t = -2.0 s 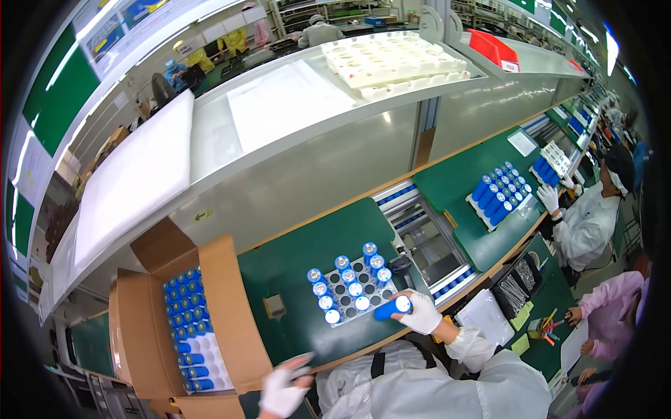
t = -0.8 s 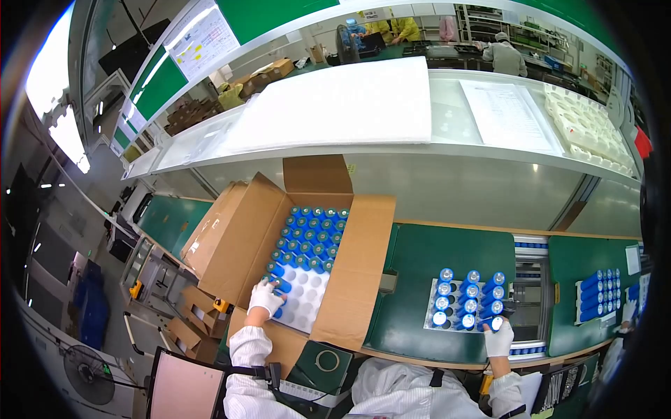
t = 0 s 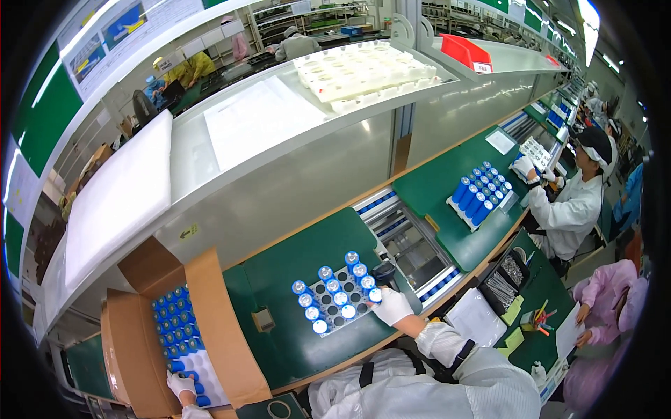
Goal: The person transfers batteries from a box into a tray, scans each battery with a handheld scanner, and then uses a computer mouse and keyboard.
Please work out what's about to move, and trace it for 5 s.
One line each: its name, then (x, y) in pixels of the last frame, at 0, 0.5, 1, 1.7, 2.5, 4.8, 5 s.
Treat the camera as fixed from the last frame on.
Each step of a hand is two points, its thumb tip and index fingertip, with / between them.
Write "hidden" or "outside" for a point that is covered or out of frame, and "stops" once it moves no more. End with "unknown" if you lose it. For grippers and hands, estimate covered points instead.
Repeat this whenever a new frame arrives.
black handheld barcode scanner: (384, 270) (379, 272) (413, 274) (355, 333) (359, 329) (352, 332) (380, 330)
blue cylindrical battery: (182, 377) (180, 376) (292, 303) (305, 292) (311, 277) hidden hidden
left hand: (189, 378)/(176, 371) (158, 360)/(171, 363) (275, 274)/(291, 282) (290, 267)/(309, 271) (318, 282)/(305, 266) (191, 386)/(179, 382) (208, 388)/(192, 379)
right hand: (367, 303)/(379, 293) (385, 287)/(394, 269) (401, 294)/(404, 291) (364, 344)/(367, 330) (362, 342)/(366, 324) (358, 348)/(361, 332) (381, 347)/(382, 336)

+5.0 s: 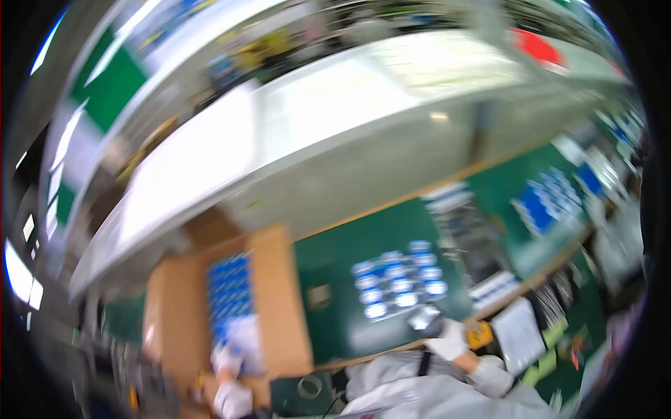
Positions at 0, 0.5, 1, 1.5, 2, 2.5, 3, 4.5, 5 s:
black handheld barcode scanner: (426, 321) (405, 315) (393, 315) (384, 331) (406, 321) (410, 319) (407, 319) (377, 325) (384, 340)
blue cylindrical battery: hidden (217, 348) (236, 329) (330, 294) (364, 272) (369, 275) stops
blue cylindrical battery: hidden hidden hidden hidden hidden hidden hidden (230, 347) (334, 302)
left hand: (239, 358)/(225, 347) (234, 357)/(221, 350) (212, 316)/(228, 317) (316, 269)/(325, 275) (374, 273)/(362, 260) (375, 282)/(362, 273) (381, 279)/(363, 272) (203, 344)/(216, 336) (304, 277)/(329, 279)
right hand: (422, 339)/(426, 328) (402, 330)/(404, 321) (394, 335)/(393, 324) (383, 349)/(385, 332) (405, 340)/(407, 325) (410, 338)/(413, 324) (408, 339)/(410, 324) (380, 345)/(377, 330) (384, 355)/(385, 335)

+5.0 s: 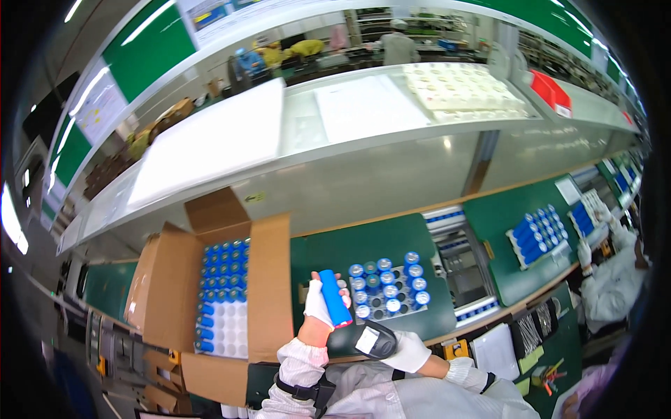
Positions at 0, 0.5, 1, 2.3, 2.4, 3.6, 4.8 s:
black handheld barcode scanner: (374, 341) (366, 340) hidden (398, 337) (398, 336) (388, 312) (361, 336)
blue cylindrical battery: (334, 299) (342, 292) hidden (367, 296) (369, 297) (375, 294) (375, 294)
blue cylindrical battery: (207, 309) (207, 309) (207, 309) (207, 309) (207, 309) (207, 309) (316, 295)
left hand: (310, 271)/(333, 277) (344, 265)/(359, 269) (350, 270)/(356, 277) (377, 304)/(364, 294) (378, 304)/(365, 294) (214, 311)/(200, 307) (302, 271)/(313, 278)
right hand: (372, 356)/(376, 337) (382, 355)/(389, 337) (373, 348)/(379, 342) (395, 349)/(402, 334) (395, 349)/(401, 333) (388, 329)/(395, 309) (359, 353)/(363, 335)

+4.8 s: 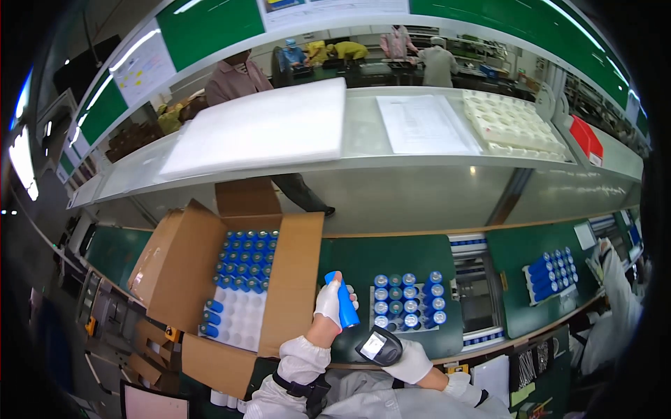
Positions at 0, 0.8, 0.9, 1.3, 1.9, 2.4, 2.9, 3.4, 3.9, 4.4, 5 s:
black handheld barcode scanner: (379, 347) (420, 349) (422, 349) (424, 345) (424, 338) (376, 341) (376, 346) (377, 351) (403, 353) (427, 339) (436, 334)
blue cylindrical battery: (342, 300) (394, 323) (394, 325) (395, 323) stops
blue cylindrical battery: (214, 306) (214, 306) (214, 306) (214, 306) (214, 306) (245, 302) (285, 296) (337, 285) (385, 297) (419, 276) (415, 286)
left hand: (332, 273)/(341, 282) (403, 333)/(399, 315) (398, 337)/(395, 319) (398, 333)/(388, 320) (282, 290)/(271, 286) unknown
right hand: (374, 363)/(381, 346) (411, 363)/(416, 352) (411, 362)/(417, 351) (414, 362)/(420, 350) (413, 350)/(418, 337) (372, 355)/(379, 340) (385, 355)/(391, 340) (380, 368)/(389, 349) (403, 363)/(410, 351) (420, 352)/(425, 338) (428, 348)/(434, 341)

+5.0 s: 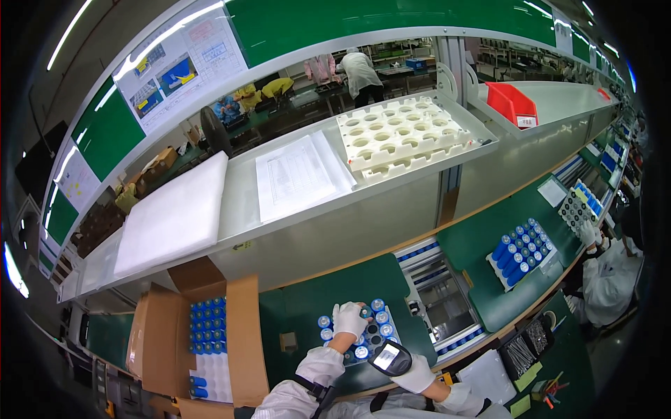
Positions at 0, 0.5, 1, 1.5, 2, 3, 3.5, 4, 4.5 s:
black handheld barcode scanner: (391, 358) (383, 355) (364, 354) (361, 360) (349, 371) (392, 367) (397, 365) (395, 363) (385, 356)
blue cylindrical battery: (198, 381) (198, 381) (200, 381) (202, 381) (228, 352) (361, 316) (368, 323) stops
left hand: (370, 318)/(364, 306) (365, 318)/(351, 301) (201, 372)/(191, 371) (204, 378)/(195, 379) (207, 343)/(220, 343) (368, 318)/(359, 307) (375, 329)/(364, 322) (377, 326)/(361, 320) (205, 359)/(198, 359)
right hand: (385, 373)/(391, 365) (380, 373)/(385, 362) (366, 372)/(367, 354) (358, 372)/(360, 356) (349, 387)/(348, 372) (388, 382)/(393, 374) (393, 380)/(398, 373) (390, 378)/(394, 370) (383, 375)/(388, 365)

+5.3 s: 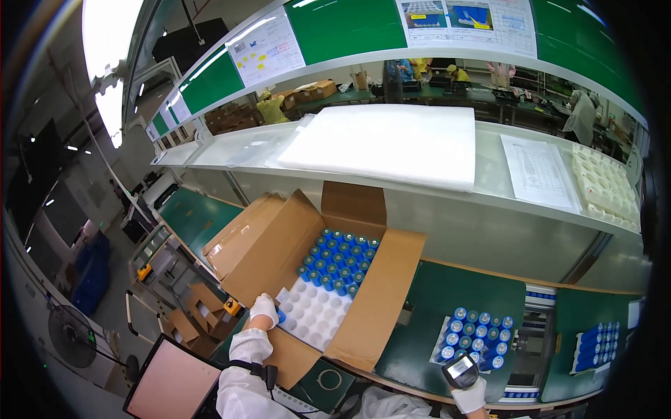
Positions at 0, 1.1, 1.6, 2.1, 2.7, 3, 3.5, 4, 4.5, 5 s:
black handheld barcode scanner: (461, 372) (438, 385) (458, 395) (474, 396) (475, 396) (471, 392) (464, 384) (455, 383) (450, 380) (437, 374)
blue cylindrical battery: (276, 313) (425, 324) (468, 338) (489, 340) (483, 346) (481, 345) (490, 348) stops
blue cylindrical battery: hidden hidden hidden hidden hidden hidden (337, 280) (341, 282) (349, 292) (427, 325)
left hand: (276, 314)/(270, 303) (412, 295)/(430, 308) (471, 311)/(475, 324) (488, 349)/(488, 332) (481, 357)/(477, 344) (480, 354)/(474, 342) (356, 286)/(348, 277) (357, 293)/(349, 283) (328, 271)/(345, 278) (426, 300)/(428, 308)
right hand: (450, 385)/(457, 374) (431, 396)/(440, 383) (453, 404)/(462, 394) (466, 405)/(474, 397) (466, 405)/(474, 396) (461, 401)/(470, 394) (453, 398)/(460, 390) (446, 394)/(452, 386) (439, 392)/(447, 383) (437, 391)/(445, 378)

